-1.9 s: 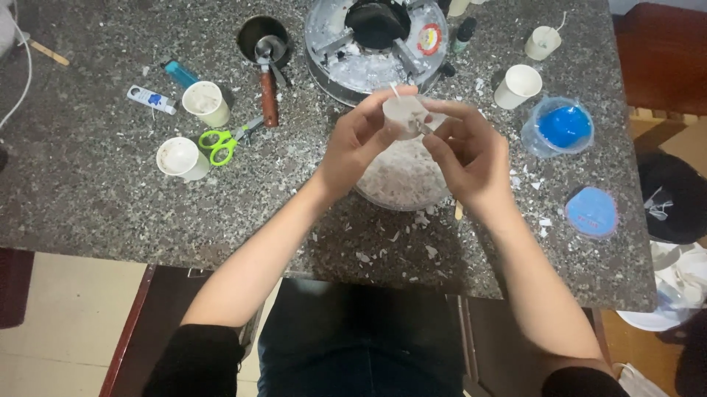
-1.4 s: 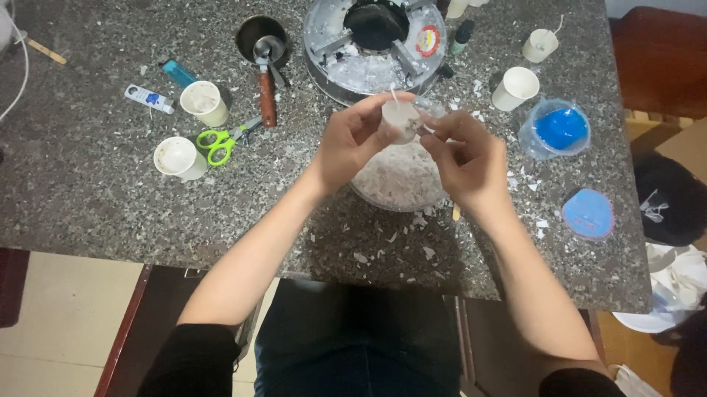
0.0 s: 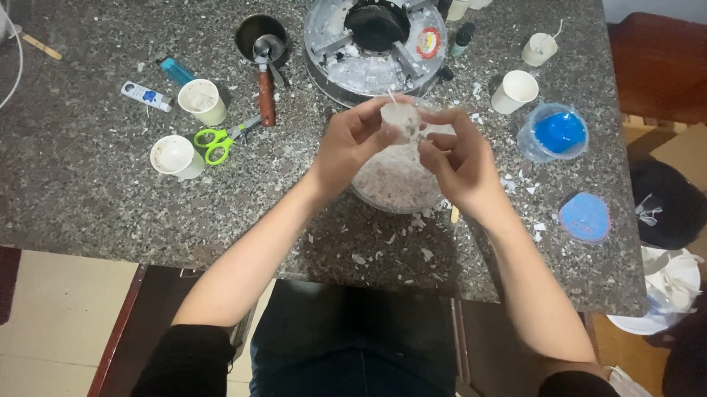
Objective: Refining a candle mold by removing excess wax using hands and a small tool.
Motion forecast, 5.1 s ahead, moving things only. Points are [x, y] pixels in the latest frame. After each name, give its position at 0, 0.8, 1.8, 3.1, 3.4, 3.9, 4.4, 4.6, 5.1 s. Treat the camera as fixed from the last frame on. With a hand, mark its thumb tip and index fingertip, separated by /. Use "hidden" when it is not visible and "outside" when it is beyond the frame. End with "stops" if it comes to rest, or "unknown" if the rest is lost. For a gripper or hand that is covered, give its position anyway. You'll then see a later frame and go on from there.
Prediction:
left hand: [408, 131]/[410, 101] [409, 135]/[418, 108] [402, 130]/[410, 101] [412, 148]/[410, 101] [405, 143]/[410, 105] stops
right hand: [428, 143]/[421, 122] [437, 139]/[430, 130] [427, 153]/[424, 127] [432, 151]/[419, 117] [434, 153]/[422, 128] [427, 158]/[421, 129] [429, 158]/[423, 128] [430, 148]/[421, 129] [433, 139]/[424, 125]

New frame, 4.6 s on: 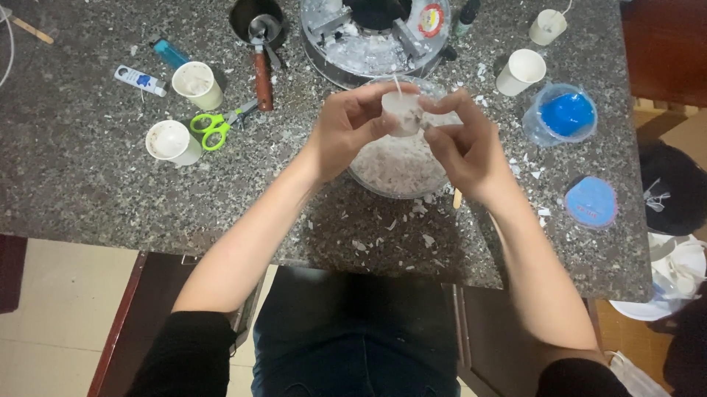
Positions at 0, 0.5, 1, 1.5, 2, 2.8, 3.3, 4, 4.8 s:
small white wax candle with wick: [402, 112] [403, 114] [406, 107] [407, 105] [402, 104] [396, 93] [402, 92] [411, 108] [399, 96]
small metal blade: [424, 126] [424, 111] [421, 116] [426, 110] [428, 106] [422, 105] [410, 119] [430, 107] [411, 122]
left hand: [406, 120]/[418, 86] [402, 123]/[413, 93] [412, 136]/[415, 84] [413, 132]/[417, 80] [409, 125]/[411, 80] [399, 108]/[403, 65] [403, 115]/[409, 71] [418, 132]/[412, 81] [405, 122]/[393, 73]
right hand: [431, 130]/[422, 110] [435, 121]/[425, 105] [430, 123]/[422, 103] [436, 117]/[428, 88] [430, 115]/[425, 97] [429, 116]/[418, 85] [418, 128]/[418, 78] [438, 121]/[429, 97] [411, 129]/[413, 93]

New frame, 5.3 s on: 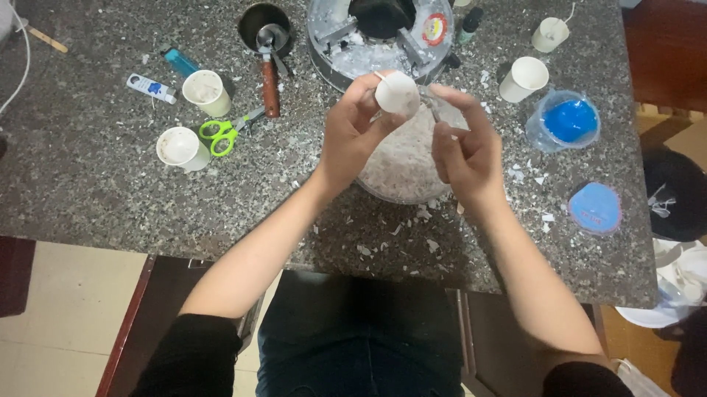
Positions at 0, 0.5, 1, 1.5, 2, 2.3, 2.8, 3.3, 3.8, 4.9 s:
small white wax candle with wick: [398, 95] [400, 103] [400, 101] [402, 106] [405, 111] [403, 108] [408, 112] [404, 121] [408, 120] [407, 116]
small metal blade: [435, 115] [413, 129] [430, 114] [420, 126] [432, 113] [429, 120] [434, 111] [426, 126] [431, 118] [443, 118]
left hand: [407, 117]/[399, 80] [404, 117]/[407, 79] [405, 112]/[405, 72] [414, 131]/[411, 81] [418, 134]/[411, 86] [417, 135]/[406, 93] [410, 126]/[414, 86] [412, 132]/[415, 93] [415, 131]/[415, 90] [411, 121]/[415, 95]
right hand: [444, 121]/[434, 92] [426, 140]/[424, 112] [441, 124]/[421, 100] [430, 135]/[420, 90] [441, 126]/[431, 108] [438, 123]/[425, 132] [441, 122]/[432, 137] [435, 130]/[426, 153] [441, 125]/[430, 148] [455, 120]/[426, 147]

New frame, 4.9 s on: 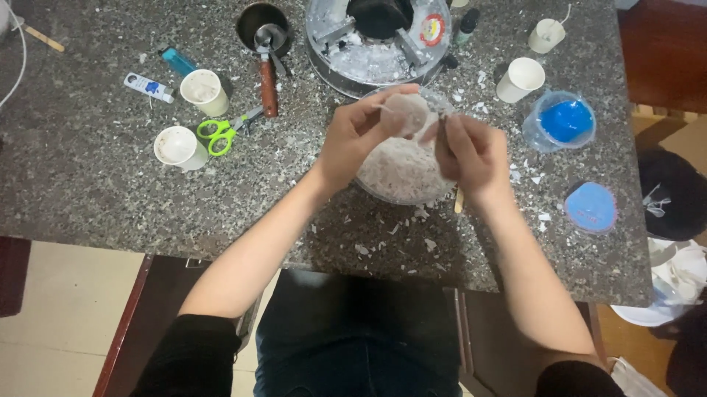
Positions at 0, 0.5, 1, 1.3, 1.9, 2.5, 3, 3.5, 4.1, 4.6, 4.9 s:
small white wax candle with wick: [405, 115] [394, 118] [394, 120] [395, 126] [394, 123] [394, 122] [401, 106] [403, 109] [401, 112] stops
small metal blade: [442, 117] [404, 142] [402, 143] [402, 146] [397, 144] [403, 136] [428, 115] [419, 124] [416, 130] [421, 124] [416, 133]
left hand: [410, 120]/[413, 94] [379, 99]/[406, 95] [381, 101]/[412, 103] [383, 103]/[410, 114] [385, 101]/[410, 114] [385, 104]/[409, 113] [413, 125]/[410, 85] [414, 132]/[402, 83] [413, 129]/[406, 84] [414, 127]/[409, 88] [411, 133]/[407, 89]
right hand: [453, 119]/[425, 146] [408, 142]/[406, 113] [406, 150]/[406, 97] [403, 147]/[407, 114] [398, 151]/[402, 107] [402, 142]/[406, 110] [433, 125]/[426, 97] [428, 134]/[430, 95] [423, 141]/[425, 109] [431, 132]/[431, 96] [426, 141]/[426, 109]

